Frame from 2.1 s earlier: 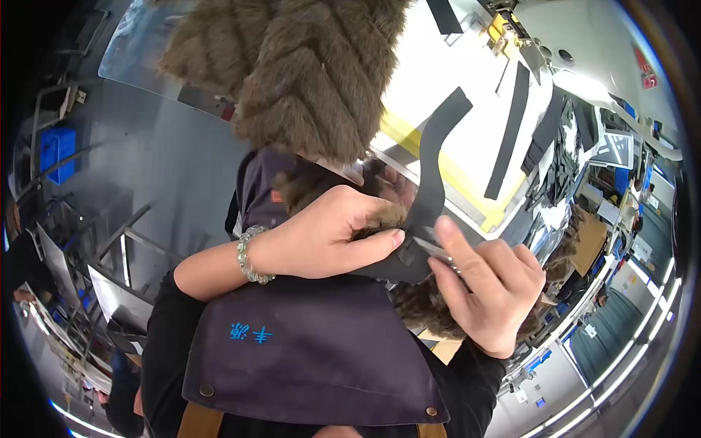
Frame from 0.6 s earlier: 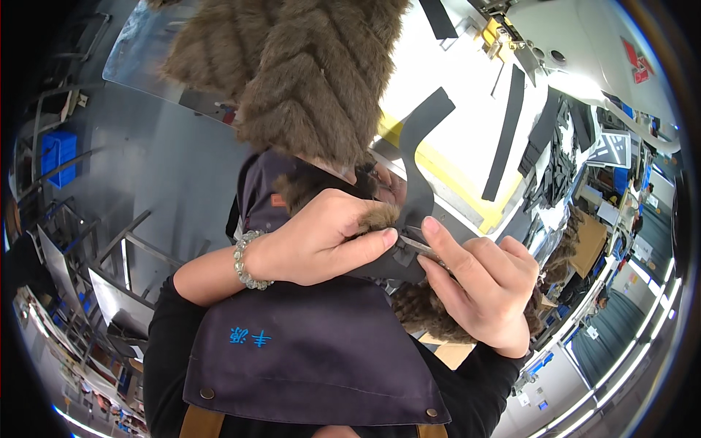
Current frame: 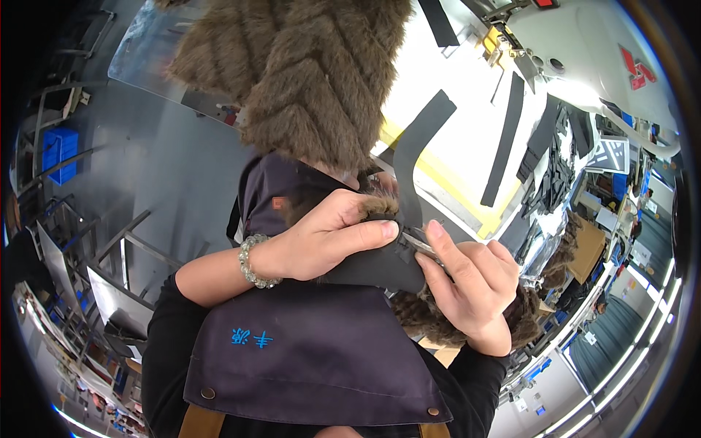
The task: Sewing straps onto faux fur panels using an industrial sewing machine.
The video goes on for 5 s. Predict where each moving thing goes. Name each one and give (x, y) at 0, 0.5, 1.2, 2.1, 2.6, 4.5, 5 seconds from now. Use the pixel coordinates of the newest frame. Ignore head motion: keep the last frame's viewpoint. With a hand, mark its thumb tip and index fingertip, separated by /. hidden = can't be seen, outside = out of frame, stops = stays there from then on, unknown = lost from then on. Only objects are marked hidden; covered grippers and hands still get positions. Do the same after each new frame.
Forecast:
metal thread snips: (424, 247) (410, 241) (408, 242) (424, 263) (423, 262) hidden (423, 260)
left hand: (397, 225)/(402, 242) (398, 231)/(400, 247) (394, 237)/(390, 251) (390, 255)/(385, 243) (390, 255)/(384, 246) (399, 247)/(395, 238) (396, 250)/(397, 235)
right hand: (428, 257)/(436, 221) (427, 252)/(420, 230) (429, 255)/(418, 235) (445, 272)/(436, 243) (446, 279)/(437, 244) unknown

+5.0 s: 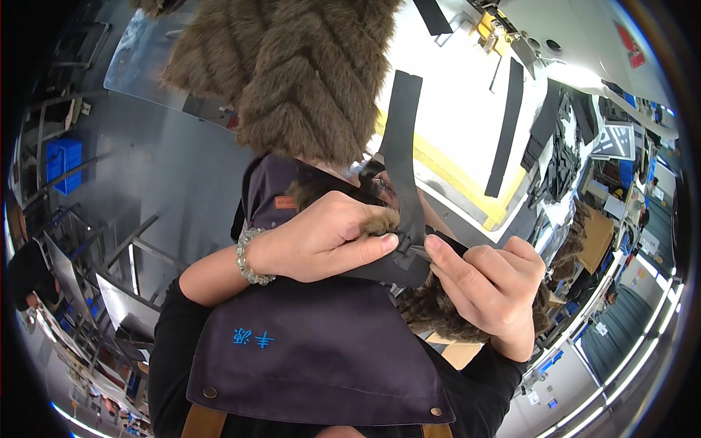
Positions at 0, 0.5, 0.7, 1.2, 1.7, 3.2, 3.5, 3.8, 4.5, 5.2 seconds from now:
left hand: (393, 246)/(396, 230) (391, 250)/(385, 236) (391, 248)/(386, 235) (391, 248)/(385, 235) (385, 245)/(387, 237) (397, 250)/(375, 244) (401, 251)/(381, 243) (400, 251)/(384, 243) (401, 251)/(390, 240) (399, 255)/(393, 237)
right hand: (451, 270)/(440, 243) (462, 278)/(433, 237) (461, 277)/(432, 239) (457, 274)/(431, 239) (449, 275)/(428, 239) (459, 276)/(435, 241) (463, 275)/(437, 242) (464, 279)/(438, 242) (461, 277)/(437, 243) (457, 277)/(434, 252)

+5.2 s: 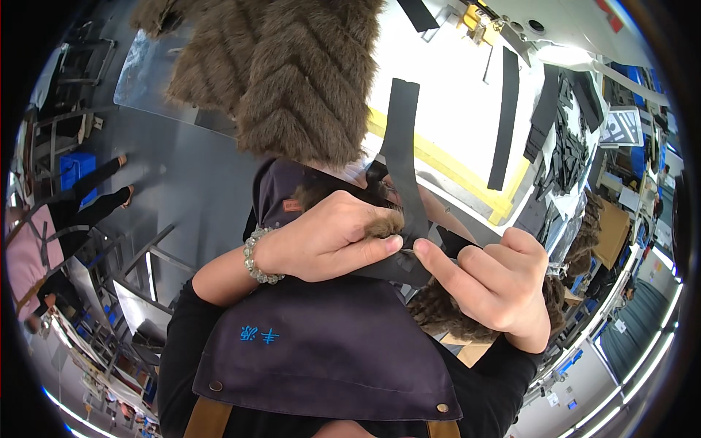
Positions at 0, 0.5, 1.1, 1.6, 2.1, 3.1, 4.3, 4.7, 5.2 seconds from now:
metal thread snips: (413, 253) (417, 255) (414, 253) (428, 253) (427, 257) (431, 254) (423, 241) (423, 241) (460, 213)
left hand: (398, 248)/(394, 233) (400, 250)/(386, 240) (398, 248)/(387, 240) (396, 248)/(392, 233) (394, 253)/(394, 238) (393, 250)/(388, 235) (396, 229)/(370, 235) (398, 230)/(389, 232) (402, 229)/(405, 213)
right hand: (460, 270)/(432, 244) (461, 267)/(436, 242) (457, 269)/(430, 242) (468, 266)/(440, 240) (463, 268)/(441, 243) (459, 257)/(447, 237) (462, 259)/(435, 229) (461, 259)/(437, 233) (433, 217)/(443, 209)

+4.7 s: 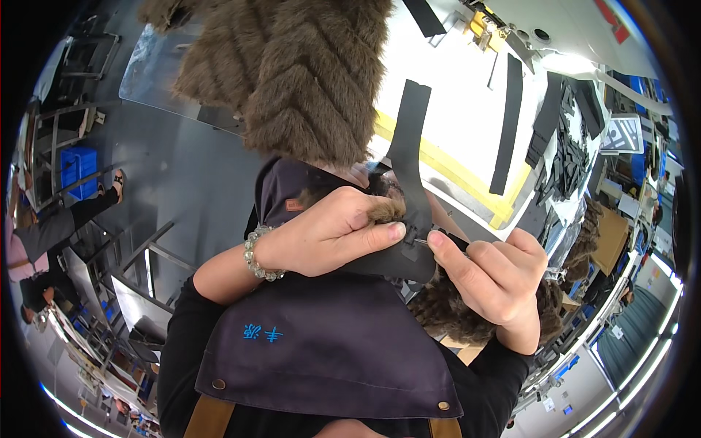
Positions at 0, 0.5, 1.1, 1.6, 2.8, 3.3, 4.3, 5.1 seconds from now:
brown faux fur panel with black backing and strap: (389, 244) (395, 236) (388, 153) (390, 171) (397, 133) (411, 185) (407, 189) (407, 194)
metal thread snips: (427, 243) (463, 216) (420, 238) (390, 271) (475, 155) (504, 155) (478, 223) (442, 188)
left hand: (403, 231)/(394, 233) (407, 230)/(409, 214) (375, 113)/(365, 151) (383, 127)/(354, 154) (402, 170)/(397, 142) (370, 189)/(391, 175) (381, 195)/(402, 189) (395, 204)/(407, 191)
right hand: (464, 261)/(441, 235) (437, 219)/(447, 212) (399, 190)/(420, 207) (408, 218)/(417, 239) (425, 145)/(469, 135) (446, 162)/(483, 143) (460, 219)/(498, 185) (465, 204)/(457, 178)

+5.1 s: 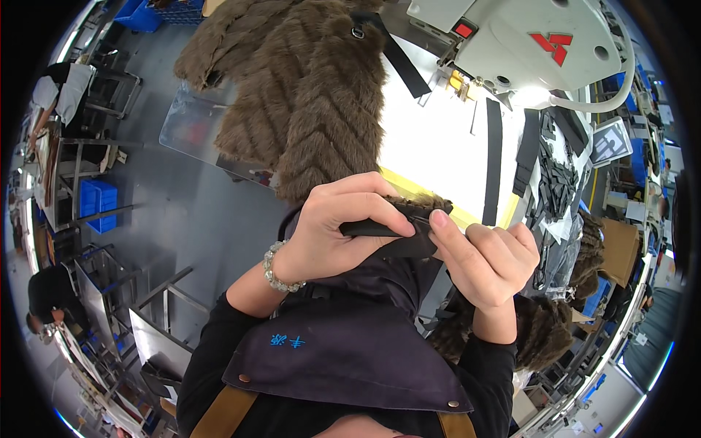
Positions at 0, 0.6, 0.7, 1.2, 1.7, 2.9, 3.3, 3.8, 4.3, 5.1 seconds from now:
metal thread snips: (429, 222) (453, 195) (450, 197) (454, 206) (461, 197) (435, 223) (460, 208) (463, 208) (465, 209) (482, 191)
left hand: (395, 239)/(402, 227) (396, 209)/(403, 196) (391, 212)/(404, 198) (391, 243)/(391, 239) (390, 242)/(387, 231) (395, 242)/(391, 228) (394, 227)/(391, 209) (397, 224)/(405, 223) (399, 240)/(389, 239) (403, 236)/(396, 228)
right hand: (451, 234)/(438, 213) (416, 194)/(425, 207) (415, 192)/(424, 207) (413, 207)/(422, 226) (423, 206)/(428, 216) (431, 229)/(448, 208) (414, 213)/(434, 213) (420, 212)/(442, 226) (423, 223)/(446, 232) (463, 203)/(465, 179)

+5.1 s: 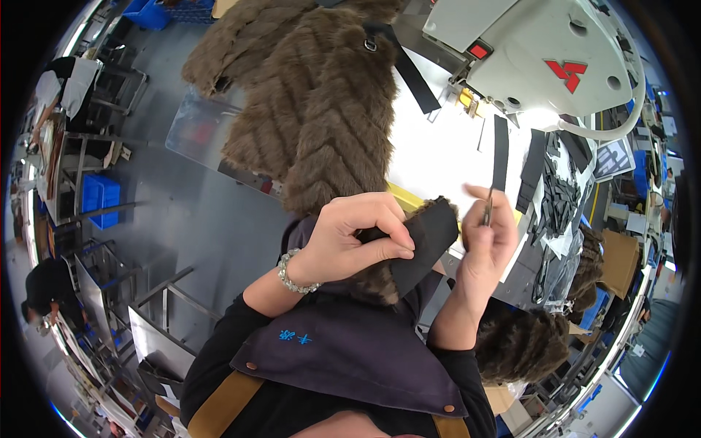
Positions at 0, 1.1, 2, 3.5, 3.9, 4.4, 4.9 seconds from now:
brown faux fur panel with black backing and strap: (412, 252) (419, 260) (428, 257) (459, 195) (452, 187) (453, 176) (440, 169)
metal thread snips: (486, 211) (449, 258) (467, 245) (454, 236) (480, 233) (483, 236) (479, 212)
left hand: (408, 252)/(402, 244) (412, 275)/(411, 264) (418, 272)/(413, 263) (400, 198)/(397, 194) (408, 219)/(405, 215) (416, 219)/(419, 207) (416, 226)/(413, 227)
right hand: (468, 223)/(470, 198) (442, 268)/(462, 245) (435, 253)/(459, 221) (421, 231)/(431, 239) (437, 215)/(456, 215) (432, 217)/(465, 211) (448, 199)/(467, 198)

